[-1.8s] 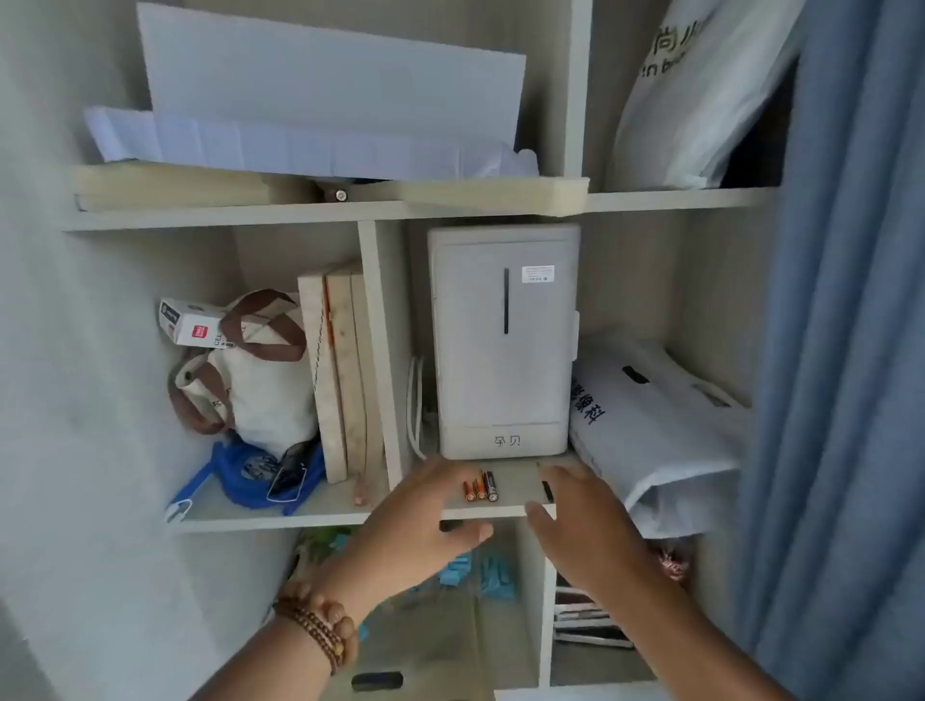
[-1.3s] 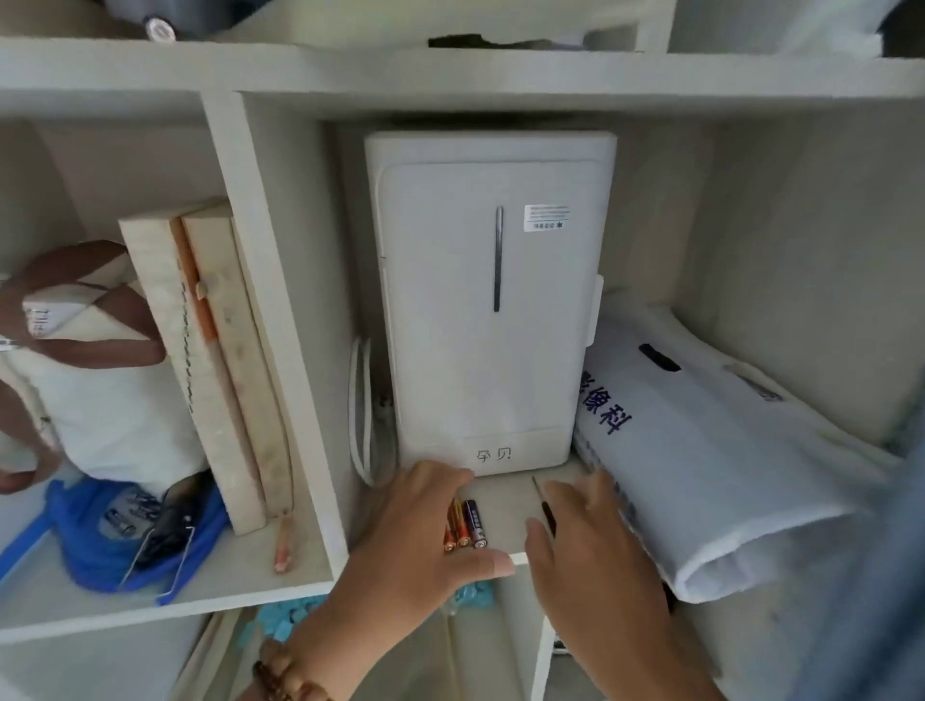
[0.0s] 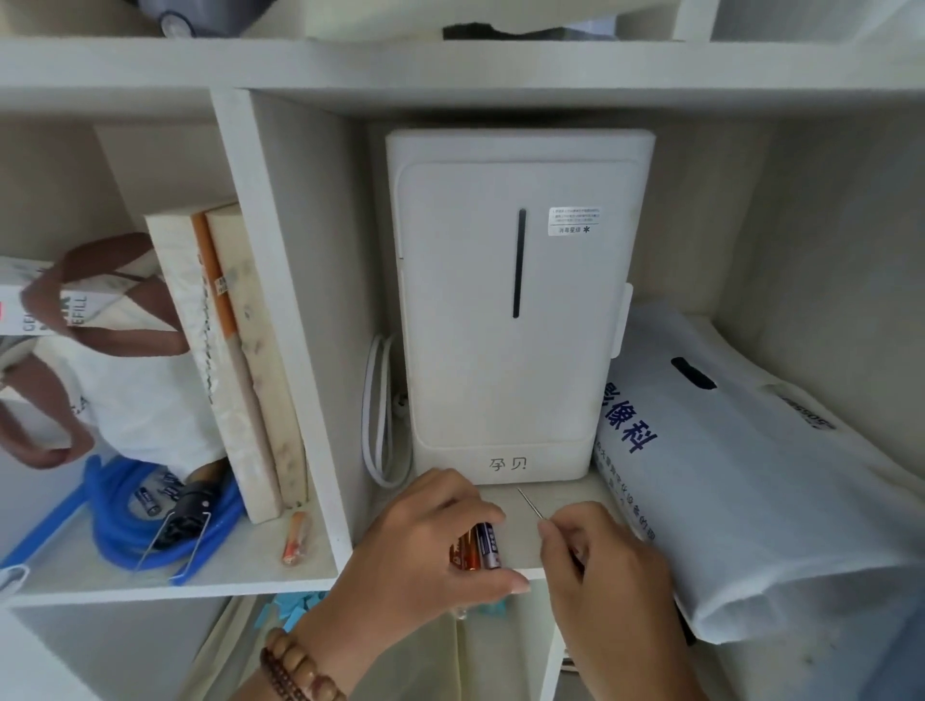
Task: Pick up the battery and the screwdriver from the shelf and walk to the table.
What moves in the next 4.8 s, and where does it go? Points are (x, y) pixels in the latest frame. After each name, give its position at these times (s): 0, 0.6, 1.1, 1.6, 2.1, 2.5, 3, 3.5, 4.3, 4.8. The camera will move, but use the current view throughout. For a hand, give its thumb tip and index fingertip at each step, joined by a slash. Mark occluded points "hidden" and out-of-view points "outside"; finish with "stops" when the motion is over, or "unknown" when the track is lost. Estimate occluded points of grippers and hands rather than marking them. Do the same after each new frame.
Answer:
bunch of orange and dark blue batteries: (476, 548) (202, 687) hidden hidden hidden hidden hidden hidden hidden hidden
small black-handled screwdriver: (546, 526) (359, 595) hidden hidden hidden hidden hidden hidden hidden hidden
left hand: (531, 589)/(507, 524) outside/(238, 634) unknown
right hand: (538, 538)/(550, 545) (347, 620)/(336, 622) unknown

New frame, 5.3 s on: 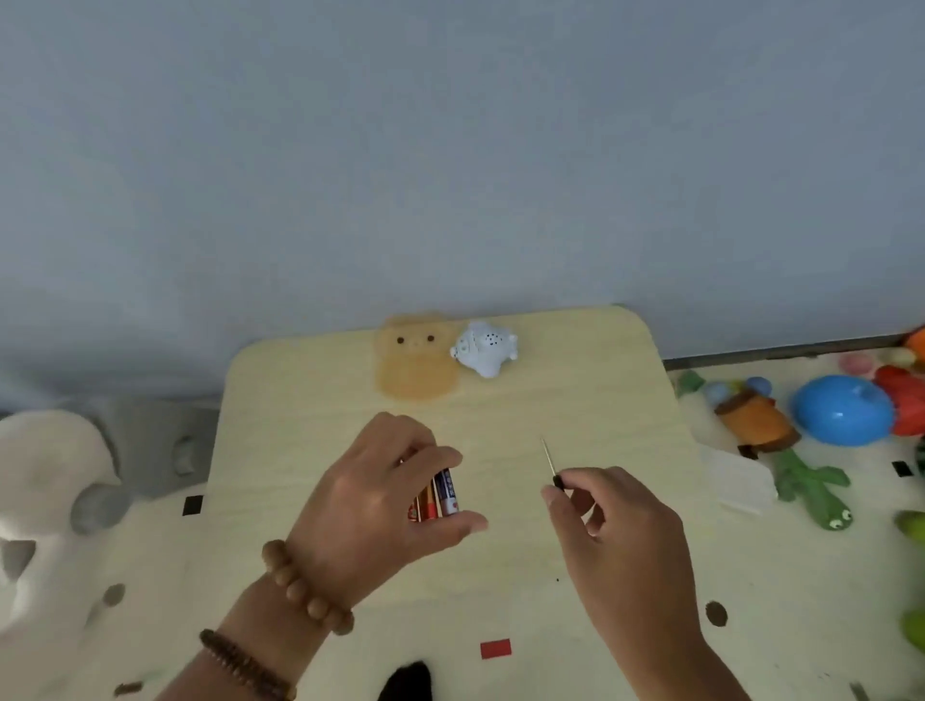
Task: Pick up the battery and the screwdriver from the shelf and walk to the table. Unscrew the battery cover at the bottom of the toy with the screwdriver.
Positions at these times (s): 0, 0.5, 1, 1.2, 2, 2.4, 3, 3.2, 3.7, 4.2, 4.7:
bunch of orange and dark blue batteries: (434, 497) (433, 501) (429, 508) (432, 508) (429, 514) (423, 518) (415, 510) (416, 512) (423, 524) hidden hidden
small black-handled screwdriver: (556, 478) (508, 484) (491, 489) (484, 494) (498, 519) (511, 523) (514, 553) stops
pale blue airplane-shaped toy: (484, 348) (484, 348) (484, 348) (484, 348) (484, 348) (484, 348) (484, 348) (486, 352) (506, 437) (481, 507) (493, 492)
left hand: (481, 520)/(448, 466) (461, 521)/(442, 482) (458, 525)/(444, 486) (461, 525)/(447, 486) (461, 538)/(452, 495) (458, 541)/(448, 488) (442, 512)/(443, 480) (445, 521)/(443, 481) (466, 549)/(449, 468) (478, 537)/(482, 483) (493, 545)/(497, 475)
right hand: (547, 494)/(549, 491) (516, 488)/(526, 492) (511, 486)/(520, 483) (504, 491)/(517, 483) (509, 496)/(522, 487) (501, 511)/(519, 499) (484, 385)/(476, 313) (484, 392)/(476, 330) (507, 474)/(495, 422) (484, 553)/(462, 492) (498, 512)/(493, 483)

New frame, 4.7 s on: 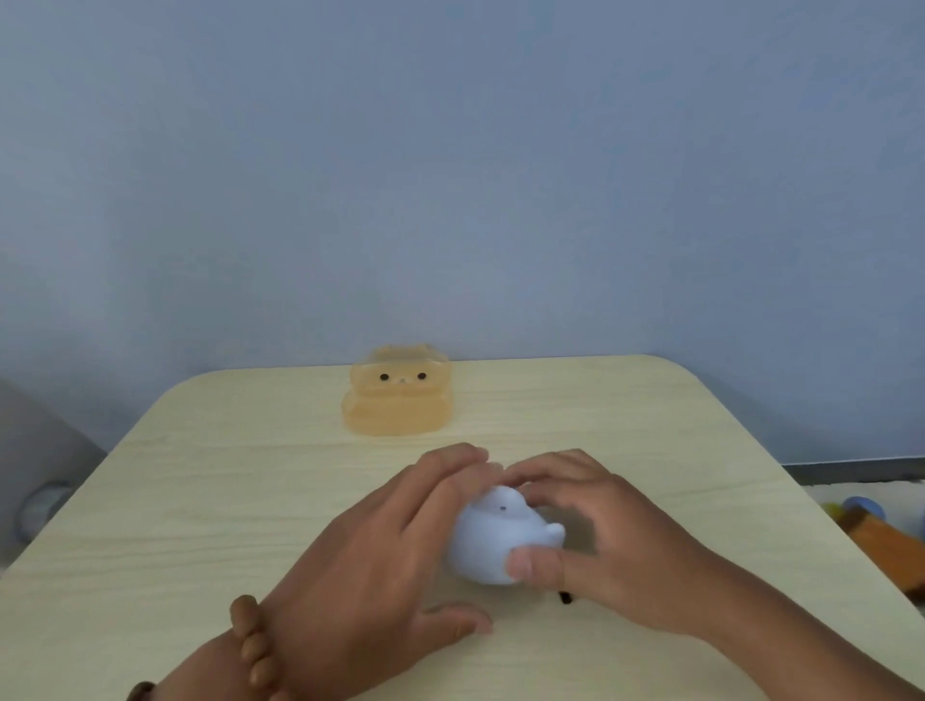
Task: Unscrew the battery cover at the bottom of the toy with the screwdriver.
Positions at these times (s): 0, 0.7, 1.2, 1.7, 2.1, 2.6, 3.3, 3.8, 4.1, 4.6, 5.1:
small black-handled screwdriver: (565, 595) (565, 595) (604, 480) (576, 516) (589, 524) (564, 507) (548, 520) (549, 518) (552, 505) (550, 508) (562, 504)
pale blue airplane-shaped toy: (499, 538) (490, 543) (485, 546) (487, 554) stops
left hand: (498, 636)/(504, 469) (487, 594)/(500, 480) (488, 586)/(498, 481) (491, 591)/(502, 482) (492, 595)/(503, 485) (495, 601)/(508, 487) (497, 603)/(513, 490) (497, 603)/(509, 485) (491, 600)/(501, 484) stops
right hand: (508, 563)/(499, 524) (538, 636)/(540, 539) (627, 500)/(630, 483) (600, 520)/(595, 529) (617, 525)/(605, 536) (572, 488)/(556, 495) (517, 490)/(590, 495) (533, 499)/(584, 510) (539, 514)/(553, 502) (530, 523)/(566, 512) (532, 507)/(580, 510)

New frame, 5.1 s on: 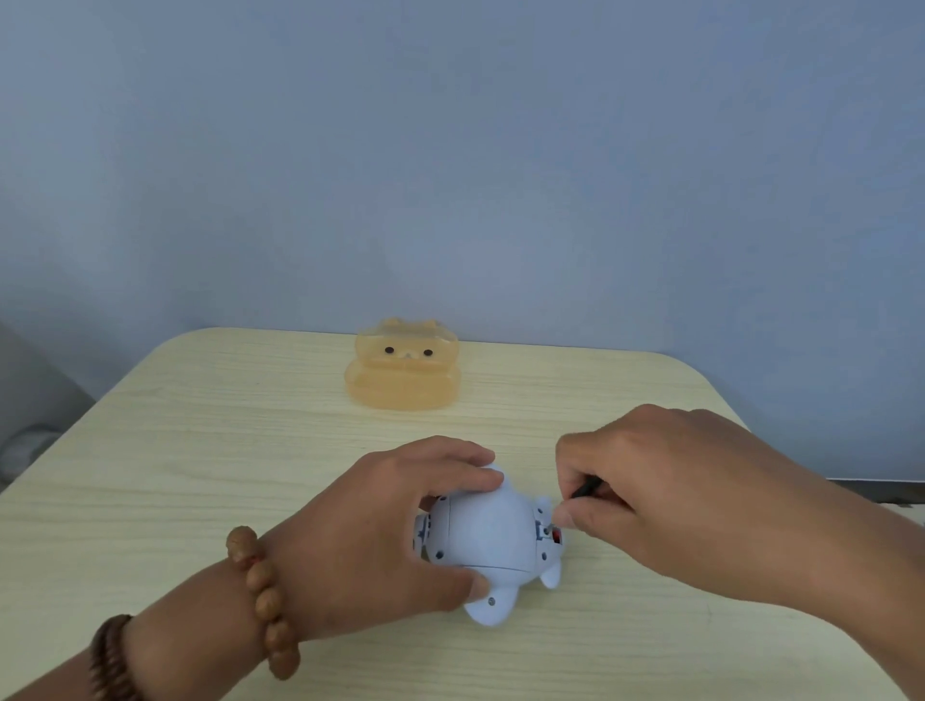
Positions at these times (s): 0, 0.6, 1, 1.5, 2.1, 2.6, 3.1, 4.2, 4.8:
small black-handled screwdriver: (584, 491) (554, 517) (600, 495) (598, 473) (602, 508) (619, 549) hidden hidden hidden
pale blue airplane-shaped toy: (487, 541) (488, 540) (486, 540) (487, 541) (482, 541) (485, 542) (532, 533) (524, 535) (496, 541)
pale blue battery cover: (490, 532) (491, 530) (488, 528) (488, 530) (482, 529) (481, 530) (519, 515) (514, 527) (375, 437)
left hand: (491, 587)/(513, 473) (492, 587)/(511, 475) (488, 585)/(507, 474) (488, 588)/(507, 478) (482, 589)/(501, 480) (480, 585)/(501, 474) (569, 523)/(530, 488) (561, 558)/(555, 483) (433, 419)/(410, 399)
right hand: (545, 493)/(594, 500) (543, 483)/(635, 496) (543, 490)/(603, 503) (597, 481)/(632, 514) (593, 511)/(613, 531) (540, 604)/(533, 471) (525, 594)/(507, 513) (528, 592)/(517, 510) (522, 608)/(515, 506)

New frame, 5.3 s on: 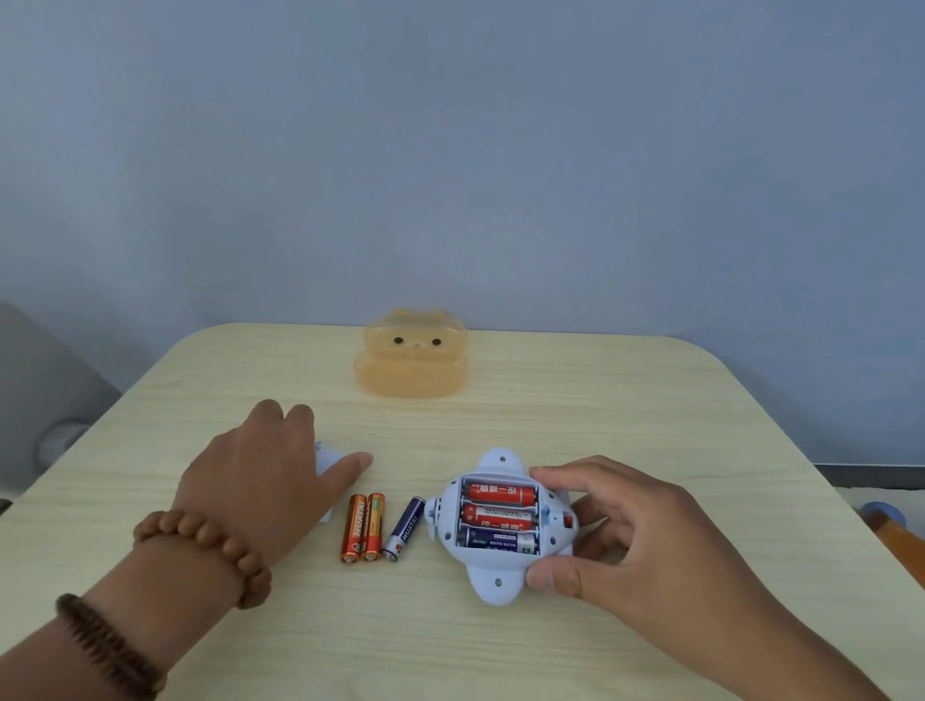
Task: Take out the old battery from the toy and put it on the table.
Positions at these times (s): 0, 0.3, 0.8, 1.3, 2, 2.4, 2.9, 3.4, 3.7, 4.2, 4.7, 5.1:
pale blue airplane-shaped toy: (500, 522) (500, 519) (529, 522) (527, 521) (526, 534) (529, 520) (509, 511) (502, 502) (503, 500) (502, 503) (504, 510) (504, 511)
pale blue battery cover: (325, 474) (306, 486) stops
red battery: (500, 493) (500, 493) (500, 493) (500, 493) (517, 490) (524, 488) (436, 391) (377, 326) (379, 356) (374, 360) (372, 367) (394, 400)
left hand: (372, 447)/(311, 449) (366, 427)/(297, 437) (533, 483)/(560, 445) (542, 501)/(564, 458) (548, 481)/(544, 447) (543, 496)/(548, 472) (498, 399)/(517, 389) (401, 369)/(403, 320) (393, 394)/(390, 360) (389, 390)/(385, 361) (399, 399)/(398, 349) (409, 408)/(416, 375)
right hand: (531, 589)/(520, 489) (528, 586)/(521, 486) (527, 584)/(517, 492) (529, 584)/(522, 483) (530, 578)/(520, 492) (532, 580)/(518, 489) (525, 589)/(521, 479) (529, 594)/(518, 478) (526, 571)/(528, 451) (528, 582)/(518, 471) (524, 588)/(517, 483) (529, 580)/(520, 481)

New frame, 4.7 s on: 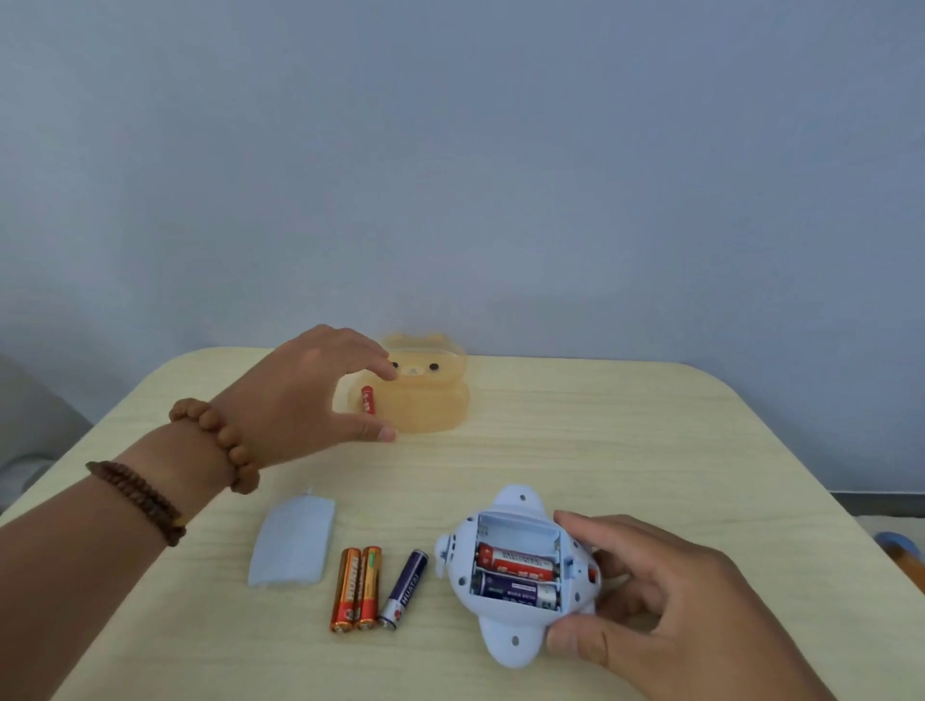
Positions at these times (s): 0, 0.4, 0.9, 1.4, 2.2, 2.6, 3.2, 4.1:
pale blue airplane-shaped toy: (519, 571) (519, 571) (522, 587) (523, 590) (497, 598) (503, 598) (506, 606) (515, 607)
red battery: (369, 400) (392, 437) (427, 492) stops
red battery: (516, 564) (516, 564) (516, 564) (516, 564) (516, 564) (511, 588) (505, 622) (490, 434)
translucent orange bear-shaped case: (413, 384) (426, 398) (471, 460) stops
left hand: (397, 436)/(396, 380) (408, 444)/(415, 407) (474, 530)/(478, 443) (509, 630)/(511, 454) outside/(506, 592) outside/(514, 597) (483, 675)/(511, 551) (485, 651)/(508, 524)
right hand: (545, 668)/(534, 539) (549, 655)/(536, 537) (555, 672)/(544, 542) (556, 670)/(537, 539) (463, 573)/(466, 485) (477, 580)/(469, 491) (455, 647)/(465, 599) (468, 428)/(468, 405)

